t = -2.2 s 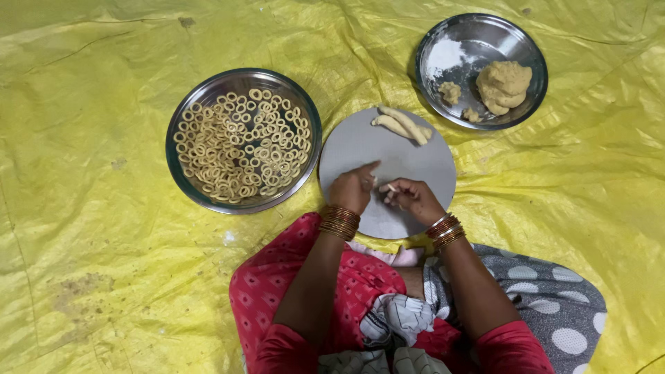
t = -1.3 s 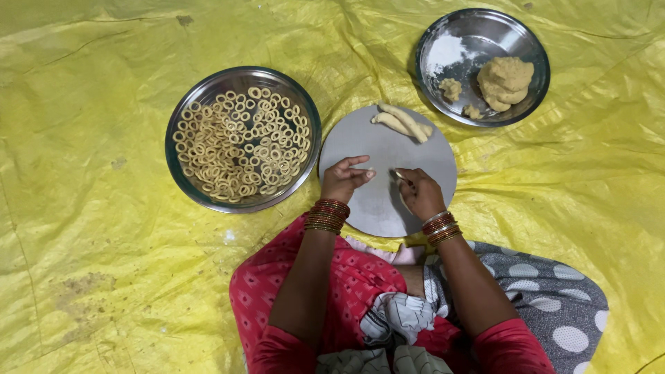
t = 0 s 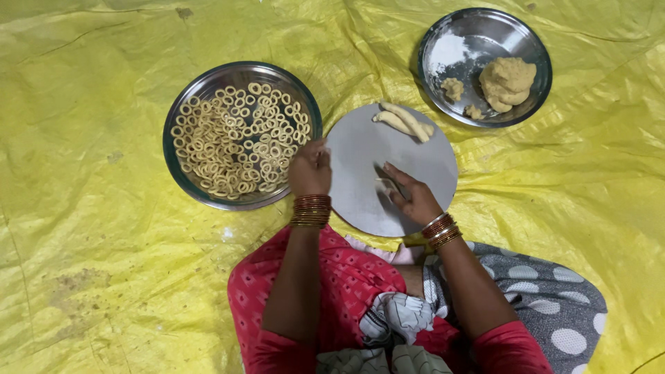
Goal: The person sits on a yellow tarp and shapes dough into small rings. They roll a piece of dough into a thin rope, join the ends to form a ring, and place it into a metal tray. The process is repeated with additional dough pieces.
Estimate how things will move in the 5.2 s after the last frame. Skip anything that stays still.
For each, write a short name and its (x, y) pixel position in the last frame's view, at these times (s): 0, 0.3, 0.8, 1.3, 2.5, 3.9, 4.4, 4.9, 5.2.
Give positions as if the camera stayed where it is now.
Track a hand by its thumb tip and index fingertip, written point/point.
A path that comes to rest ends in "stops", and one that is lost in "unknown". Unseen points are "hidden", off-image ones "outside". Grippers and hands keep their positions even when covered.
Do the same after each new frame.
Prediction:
thin dough rope: (382, 182) (395, 183) (404, 187) (391, 174) (401, 182) (393, 200) (399, 202) (390, 194) (390, 192)
left hand: (325, 152)/(324, 141) (371, 180)/(375, 161) (373, 181)/(381, 173) (327, 158)/(323, 142) (314, 151)/(310, 139) (356, 174)/(355, 160) (374, 188)/(381, 187) (385, 178)/(384, 168) (388, 181)/(390, 171)
right hand: (390, 194)/(387, 166) (404, 206)/(416, 200) (433, 200)/(432, 190) (355, 184)/(380, 146) (376, 185)/(414, 163) (409, 209)/(417, 188) (417, 198)/(417, 187) (405, 207)/(396, 199) (393, 200)/(394, 185)

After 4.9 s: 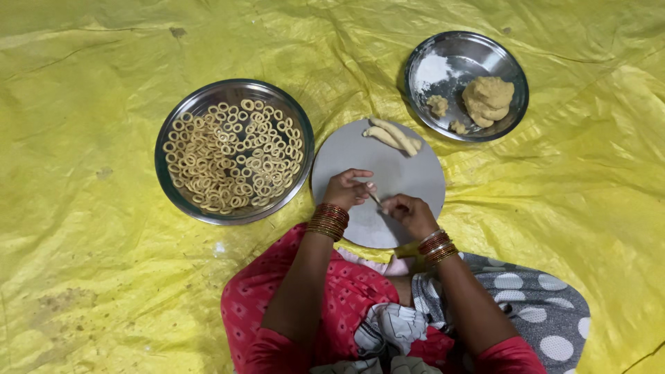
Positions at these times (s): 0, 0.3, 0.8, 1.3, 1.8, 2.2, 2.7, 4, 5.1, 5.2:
thin dough rope: (378, 203) (378, 200) (378, 207) (385, 207) (388, 207) (382, 206) (384, 201) (377, 200) (382, 189) (380, 186)
left hand: (373, 187)/(372, 178) (376, 190)/(378, 180) (371, 192)/(376, 179) (375, 194)/(387, 182) (366, 190)/(375, 175) (373, 191)/(370, 174) (368, 187)/(365, 172) (312, 169)/(310, 153) (376, 206)/(380, 192) (373, 199)/(374, 181)
right hand: (392, 215)/(384, 208) (380, 209)/(382, 193) (383, 207)/(375, 201) (385, 200)/(377, 200) (392, 198)/(384, 194) (384, 209)/(384, 202) (385, 206)/(388, 197) (376, 203)/(375, 196) (396, 189)/(394, 181) (396, 192)/(394, 183)

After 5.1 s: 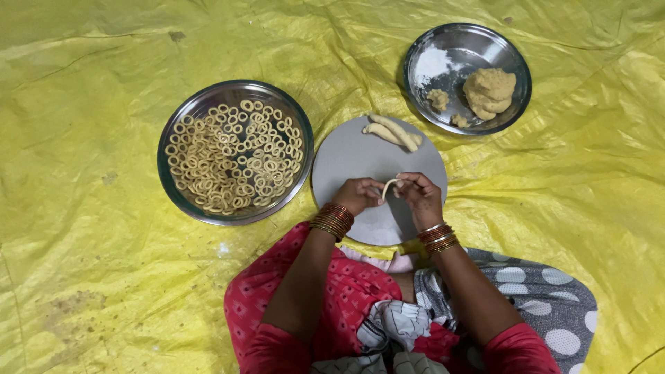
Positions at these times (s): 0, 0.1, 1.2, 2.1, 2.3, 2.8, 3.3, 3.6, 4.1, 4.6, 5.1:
thin dough rope: (388, 185) (386, 182) (386, 189) (387, 184) (383, 184) (382, 186) (383, 187) (374, 183) (375, 180) (372, 177) hidden
left hand: (382, 202)/(386, 189) (378, 196)/(380, 177) (379, 185)/(390, 178) (378, 193)/(381, 180) (375, 184)/(378, 176) (380, 185)/(385, 176) (377, 187)/(391, 176) (373, 187)/(379, 169) (376, 183)/(371, 166) (366, 179)/(365, 160) (247, 151)/(246, 143)
right hand: (402, 185)/(400, 177) (403, 188)/(400, 179) (393, 192)/(392, 183) (403, 184)/(400, 179) (399, 193)/(393, 185) (391, 194)/(391, 184) (394, 194)/(392, 179) (397, 191)/(396, 178) (394, 194)/(394, 185) stops

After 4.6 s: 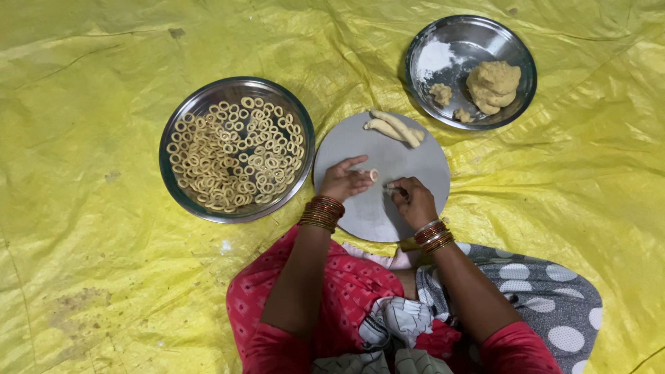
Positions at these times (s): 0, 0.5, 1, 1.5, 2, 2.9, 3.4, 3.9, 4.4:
thick dough log: (383, 128) (383, 128) (383, 128) (380, 133) (369, 182) (362, 173) (365, 202) (366, 192) hidden
left hand: (367, 176)/(365, 157) (245, 148)/(245, 141) (307, 156)/(302, 143) (298, 154)/(297, 147) (300, 157)/(297, 150) (338, 185)/(343, 162) (359, 206)/(371, 191) (360, 189)/(361, 183) (324, 146)/(331, 140)
right hand: (394, 193)/(393, 184) (396, 194)/(394, 184) (399, 193)/(400, 180) (391, 130)/(392, 113) (363, 183)/(398, 147) (354, 185)/(387, 159) (366, 208)/(370, 198) (374, 198)/(375, 187) (370, 207)/(368, 178)

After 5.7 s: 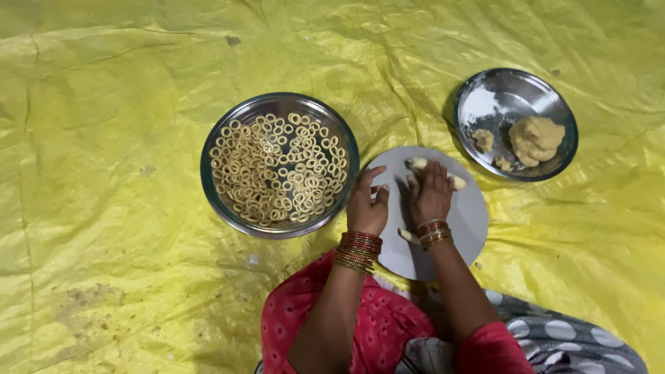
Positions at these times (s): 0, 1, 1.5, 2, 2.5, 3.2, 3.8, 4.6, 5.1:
thick dough log: (410, 237) (406, 248) (393, 246) (398, 248) (392, 247) (409, 238) (416, 218) (396, 231) (415, 212)
short thick dough piece: (433, 175) (418, 181) stops
left hand: (386, 186)/(382, 166) (344, 193)/(336, 172) (362, 195)/(357, 178) (357, 196)/(353, 180) (360, 194)/(354, 177) (363, 192)/(356, 176) stops
right hand: (407, 170)/(432, 148) (371, 252)/(404, 218) (366, 253)/(396, 217) (368, 250)/(404, 217) (362, 250)/(401, 219) (363, 230)/(396, 198) (378, 202)/(418, 180) (390, 230)/(410, 207) (409, 188)/(456, 172)

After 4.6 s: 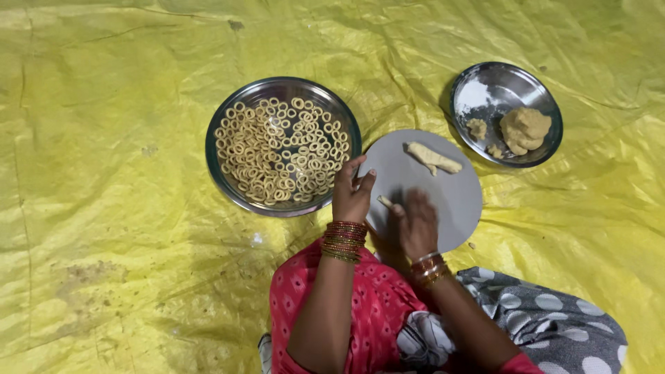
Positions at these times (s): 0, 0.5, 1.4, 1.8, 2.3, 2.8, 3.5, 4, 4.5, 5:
thick dough log: (399, 211) (416, 195) (390, 213) (417, 199) (424, 201) (412, 204) (410, 195) (407, 215) (415, 209) (400, 212)
left hand: (372, 173)/(364, 158) (372, 171)/(364, 158) (361, 162)/(356, 159) (360, 160)/(353, 155) (360, 161)/(351, 154) (358, 160)/(349, 154) (378, 175)/(373, 163) (395, 213)/(406, 194) (398, 202)/(404, 194) (378, 177)/(380, 165)
right hand: (391, 213)/(408, 193) (408, 174)/(449, 161) (362, 215)/(395, 187) (408, 184)/(456, 172) (427, 170)/(474, 161) (411, 184)/(454, 167) (397, 205)/(411, 188) (413, 211)/(409, 205) (430, 213)/(424, 204) (415, 193)/(416, 180)

